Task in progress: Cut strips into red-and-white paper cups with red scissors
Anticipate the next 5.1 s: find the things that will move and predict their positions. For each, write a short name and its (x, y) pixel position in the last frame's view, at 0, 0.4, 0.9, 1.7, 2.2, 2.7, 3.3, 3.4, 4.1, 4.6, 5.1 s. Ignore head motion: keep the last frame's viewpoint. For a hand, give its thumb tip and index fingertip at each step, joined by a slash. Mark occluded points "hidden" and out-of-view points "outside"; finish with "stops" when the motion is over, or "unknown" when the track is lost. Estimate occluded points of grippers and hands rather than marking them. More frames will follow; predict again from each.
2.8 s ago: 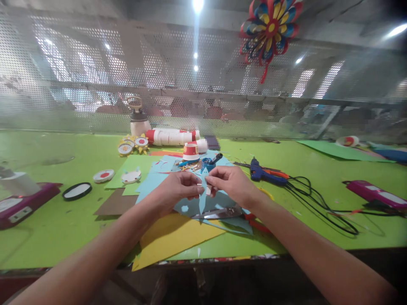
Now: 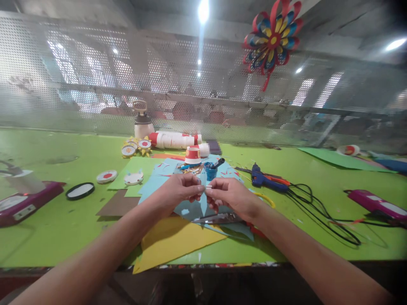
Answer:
left hand: (209, 191)/(202, 191) (209, 193)/(204, 195) (213, 196)/(204, 196) (212, 200)/(204, 195) (213, 200)/(203, 195) (212, 201)/(204, 195) (212, 200)/(203, 196) (211, 200)/(203, 195) (211, 195)/(204, 197) (210, 196)/(204, 196) (208, 193)/(201, 191)

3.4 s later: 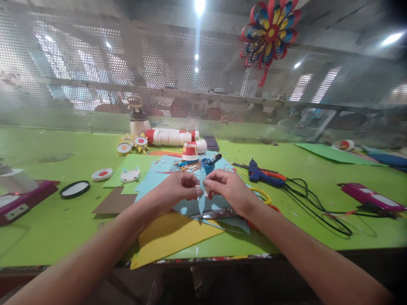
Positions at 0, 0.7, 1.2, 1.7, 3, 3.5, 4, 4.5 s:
left hand: (208, 195)/(199, 191) (207, 191)/(201, 193) (207, 192)/(201, 192) (204, 189)/(197, 187) (207, 185)/(199, 190) (204, 183)/(197, 187) (207, 193)/(199, 183) (206, 194)/(199, 187)
right hand: (203, 181)/(206, 186) (201, 183)/(209, 187) (201, 183)/(208, 187) (200, 182)/(203, 187) (197, 193)/(205, 195) (201, 190)/(203, 188) (201, 188)/(207, 193) (203, 189)/(208, 194)

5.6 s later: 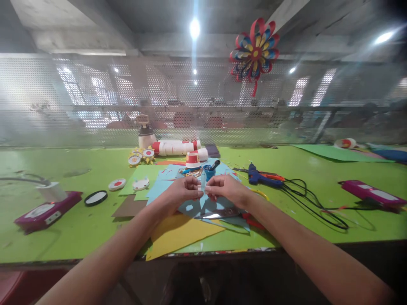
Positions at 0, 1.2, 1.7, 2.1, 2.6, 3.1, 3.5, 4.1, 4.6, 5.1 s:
light blue paper petal cutout: (203, 188) (205, 189) (205, 188) (205, 181) (202, 186) (201, 191) (199, 189) (204, 196) (206, 199) (207, 198)
white paper cup base with tabs: (141, 184) (141, 184) (143, 180) (194, 184) (197, 186) (197, 190) (210, 203) stops
left hand: (207, 194)/(201, 187) (137, 168)/(133, 165) (141, 178)/(138, 178) (184, 182)/(182, 180) (197, 185)/(191, 184) (199, 187)/(191, 187) (196, 187)/(190, 187) (202, 193)/(199, 190) (207, 196)/(203, 195) (207, 196)/(204, 195)
right hand: (203, 190)/(208, 192) (206, 190)/(209, 194) (207, 188)/(209, 192) (209, 180)/(208, 184) (206, 185)/(203, 188) (206, 187)/(202, 189) (210, 178)/(211, 184) (207, 183)/(206, 186) (209, 184)/(210, 188) (209, 185)/(211, 187)

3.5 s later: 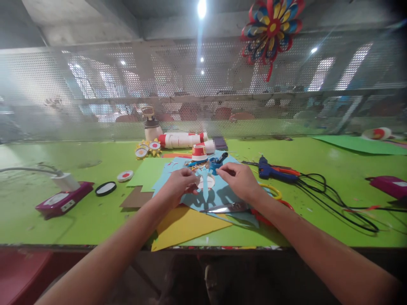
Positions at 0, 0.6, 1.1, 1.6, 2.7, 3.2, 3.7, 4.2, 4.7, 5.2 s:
light blue paper petal cutout: (205, 182) (209, 189) (212, 193) (213, 192) (208, 184) (210, 188) (211, 190) stops
white paper cup base with tabs: (207, 182) (207, 182) (207, 182) (207, 182) (207, 182) (213, 188) (212, 192) stops
left hand: (201, 180)/(194, 180) (208, 186)/(204, 183) (213, 190)/(209, 188) (213, 190)/(209, 189) (207, 183)/(202, 182) (211, 186)/(207, 184) (214, 187)/(210, 188) (215, 190)/(209, 184) stops
right hand: (216, 172)/(217, 177) (213, 176)/(212, 179) (214, 178)/(216, 181) (215, 178)/(217, 181) (217, 166)/(218, 175) (209, 178)/(213, 179) (208, 181)/(211, 178) (208, 180)/(209, 175) (208, 180)/(208, 169) (210, 183)/(207, 170)

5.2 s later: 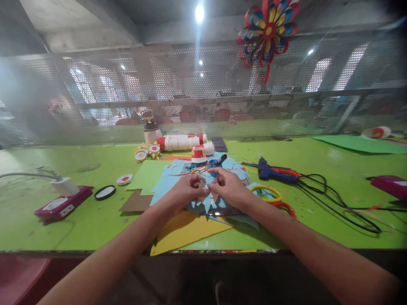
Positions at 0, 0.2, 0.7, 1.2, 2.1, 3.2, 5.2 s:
light blue paper petal cutout: (207, 193) (207, 192) (204, 187) (202, 185) (202, 183) (182, 173) hidden
white paper cup base with tabs: (210, 192) (210, 192) (207, 188) (206, 185) (206, 185) (181, 177) hidden
round paper cup base with red center: (125, 179) (125, 179) (125, 179) (125, 179) (125, 179) (125, 179) (109, 155)
left hand: (215, 192)/(206, 185) (215, 192)/(206, 185) (210, 186)/(202, 181) (207, 182)/(200, 178) (206, 180)/(201, 178) (191, 168)/(185, 169) (187, 166)/(190, 167)
right hand: (209, 185)/(207, 173) (209, 185)/(206, 173) (210, 180)/(209, 170) (209, 181)/(208, 170) (208, 184)/(206, 174) (237, 153)/(237, 152) (99, 154)/(105, 146)

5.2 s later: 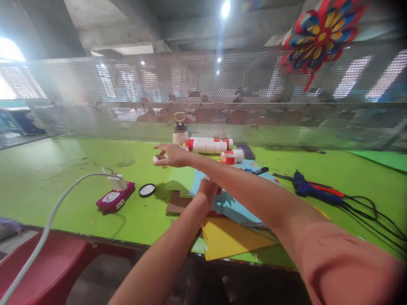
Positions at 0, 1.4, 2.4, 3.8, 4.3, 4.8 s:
light blue paper petal cutout: hidden (252, 191) (250, 180) (250, 182) (250, 177) (247, 174)
white paper cup base with tabs: hidden (252, 195) (249, 194) (250, 194) (251, 191) (248, 188)
round paper cup base with red center: (159, 158) (267, 182) (255, 190) (255, 191) (256, 189) (259, 189)
left hand: (225, 174)/(226, 174) (256, 189)/(249, 187) (253, 193)/(253, 187) (256, 187)/(253, 188) (259, 187)/(252, 181) (250, 177)/(251, 179)
right hand: (153, 157)/(154, 149) (271, 189)/(265, 170) (255, 198)/(257, 177) (252, 201)/(255, 179) (254, 198)/(257, 180) (258, 195)/(259, 177)

